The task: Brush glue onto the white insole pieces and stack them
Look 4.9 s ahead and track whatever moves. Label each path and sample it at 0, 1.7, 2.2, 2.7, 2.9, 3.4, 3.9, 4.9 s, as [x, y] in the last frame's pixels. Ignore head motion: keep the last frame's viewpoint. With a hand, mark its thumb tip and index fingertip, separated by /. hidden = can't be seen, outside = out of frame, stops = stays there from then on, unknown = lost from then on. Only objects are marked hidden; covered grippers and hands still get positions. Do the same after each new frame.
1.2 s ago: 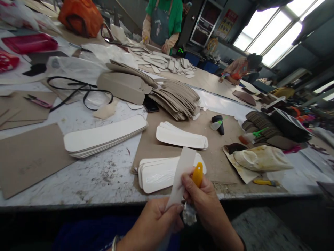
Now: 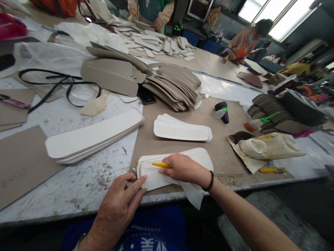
yellow-handled glue brush: [163, 165] [222, 159] [235, 174] [232, 179] [223, 180] [219, 178] [221, 180] [229, 141]
white insole piece: [176, 168] [176, 168] [181, 171] [170, 171] [162, 173] [161, 175] [164, 175] [186, 130]
thin translucent strip: [184, 185] [173, 172] [181, 172] [170, 172] [162, 174] [161, 176] [164, 175] [186, 131]
right hand: [160, 171]/[165, 172] [216, 159]/[215, 163] [216, 162]/[217, 166] [217, 165]/[216, 166] [209, 164]/[208, 170] [203, 162]/[208, 173] [209, 163]/[211, 170] [217, 130]/[219, 141]

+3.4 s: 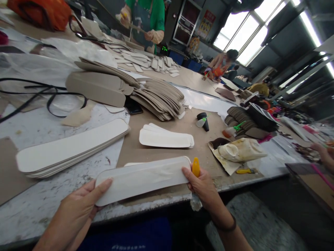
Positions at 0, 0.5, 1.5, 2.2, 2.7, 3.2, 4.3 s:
yellow-handled glue brush: [196, 178] [198, 180] [206, 146] [197, 143] [182, 156] [188, 168] [197, 176]
white insole piece: [143, 181] [146, 180] [168, 138] stops
thin translucent strip: [143, 181] [146, 180] [168, 138] stops
stack of long white pieces: [73, 148] [73, 148] [73, 148] [83, 143] [80, 143] [74, 145] [74, 145]
left hand: [117, 181]/[114, 176] [121, 185]/[118, 174] [147, 129]/[143, 135] [91, 155]/[77, 133] [84, 151]/[78, 133] [128, 177]/[124, 183] [131, 183]/[123, 188]
right hand: [182, 165]/[188, 176] [186, 165]/[190, 173] [195, 136]/[198, 146] [188, 141]/[193, 153] [174, 157]/[181, 166] [189, 155]/[177, 162] [189, 170]/[186, 171]

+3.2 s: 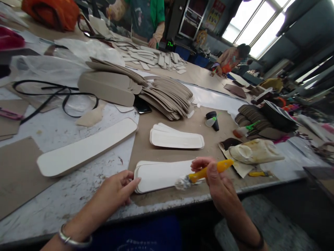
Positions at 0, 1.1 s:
yellow-handled glue brush: [205, 173] [212, 180]
left hand: [142, 179]/[137, 184] [145, 185]/[136, 189]
right hand: [206, 160]/[191, 165] [204, 174]/[200, 174]

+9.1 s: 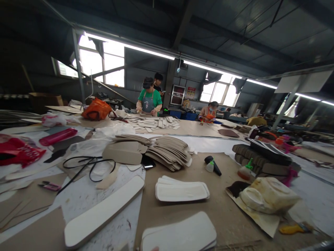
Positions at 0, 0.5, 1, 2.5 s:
yellow-handled glue brush: hidden outside outside [198, 223]
thin translucent strip: hidden outside outside [170, 247]

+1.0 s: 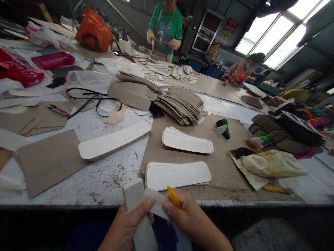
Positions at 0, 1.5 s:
yellow-handled glue brush: [174, 197] [199, 169]
thin translucent strip: [170, 213] [171, 178]
bundle of translucent strips: [139, 213] [132, 192]
left hand: [154, 192]/[151, 202] [150, 177]/[138, 197]
right hand: [162, 201]/[168, 215] [193, 172]/[195, 177]

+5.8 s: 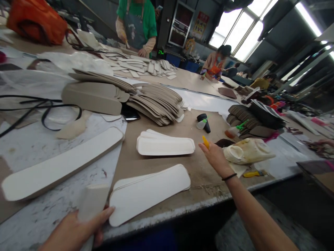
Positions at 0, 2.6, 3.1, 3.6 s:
yellow-handled glue brush: [206, 143] [257, 152] [269, 155] [221, 177]
bundle of translucent strips: [91, 213] hidden hidden [87, 233]
right hand: [198, 144]/[205, 149] [248, 152]/[246, 154] [259, 152]/[256, 154] [217, 171]/[214, 173]

